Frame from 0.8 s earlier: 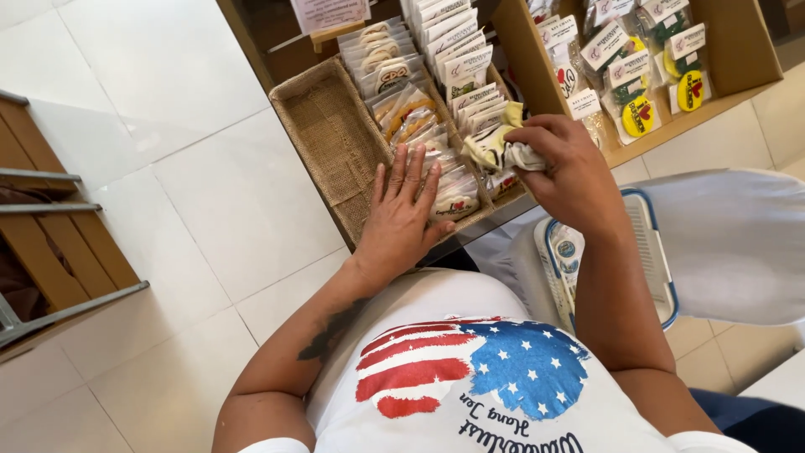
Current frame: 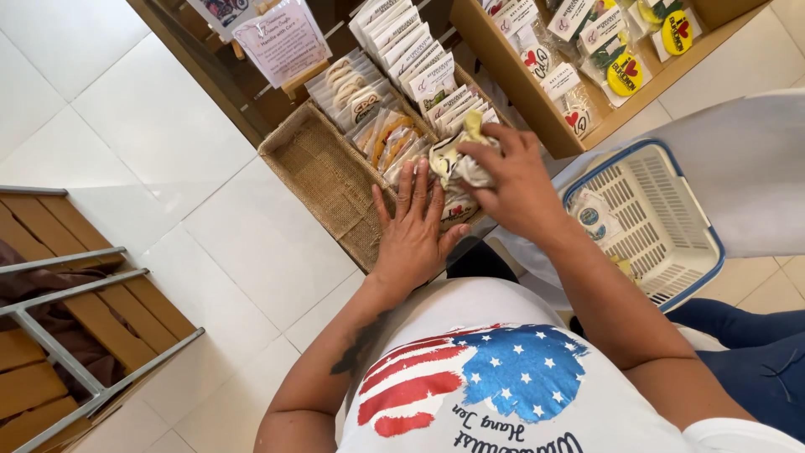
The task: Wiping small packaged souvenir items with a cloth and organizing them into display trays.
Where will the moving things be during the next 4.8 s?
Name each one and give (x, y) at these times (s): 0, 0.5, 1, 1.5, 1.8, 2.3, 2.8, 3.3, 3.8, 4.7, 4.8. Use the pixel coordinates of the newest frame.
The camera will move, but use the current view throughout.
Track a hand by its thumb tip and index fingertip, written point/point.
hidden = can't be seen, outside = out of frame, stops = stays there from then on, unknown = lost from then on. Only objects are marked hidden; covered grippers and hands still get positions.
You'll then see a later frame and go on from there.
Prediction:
yellow and white patterned cloth: (462, 157) (545, 101) (549, 132) (509, 181) (503, 186) (498, 187) (495, 190) (492, 192) (496, 195) (487, 157) (489, 147)
left hand: (467, 227)/(440, 179) (465, 218)/(425, 169) (456, 201)/(408, 164) (465, 192)/(404, 164) (470, 193)/(401, 163) (467, 194)/(407, 157) (463, 194)/(397, 159) (462, 195)/(394, 163) (462, 197)/(394, 169) (456, 195)/(394, 174) (454, 192)/(400, 168)
right hand: (461, 181)/(459, 145) (546, 119)/(554, 76) (559, 150)/(554, 105) (522, 191)/(506, 164) (518, 199)/(504, 174) (507, 200)/(497, 177) (503, 198)/(493, 177) (500, 197)/(491, 177) (502, 203)/(494, 182) (502, 161)/(487, 140) (504, 153)/(490, 126)

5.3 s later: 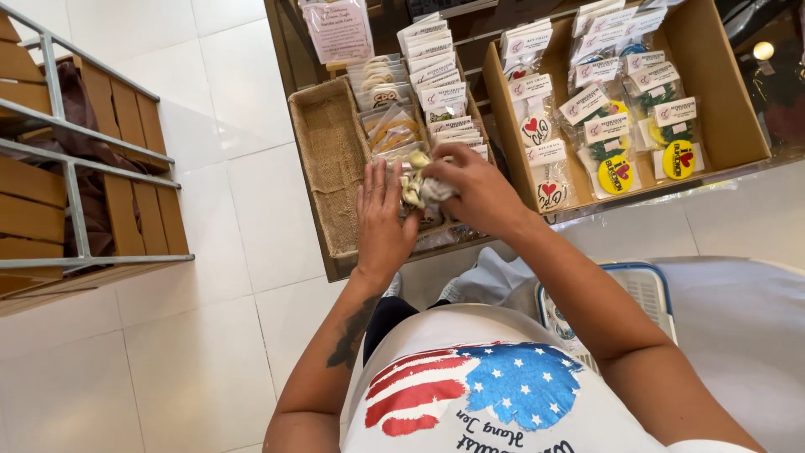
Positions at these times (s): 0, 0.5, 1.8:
yellow and white patterned cloth: (423, 184) (497, 207) (691, 401)
left hand: (421, 210)/(398, 162) (484, 203)/(485, 169) (666, 375)/(662, 357)
right hand: (437, 195)/(421, 175) (501, 213)/(504, 172) (683, 388)/(686, 382)

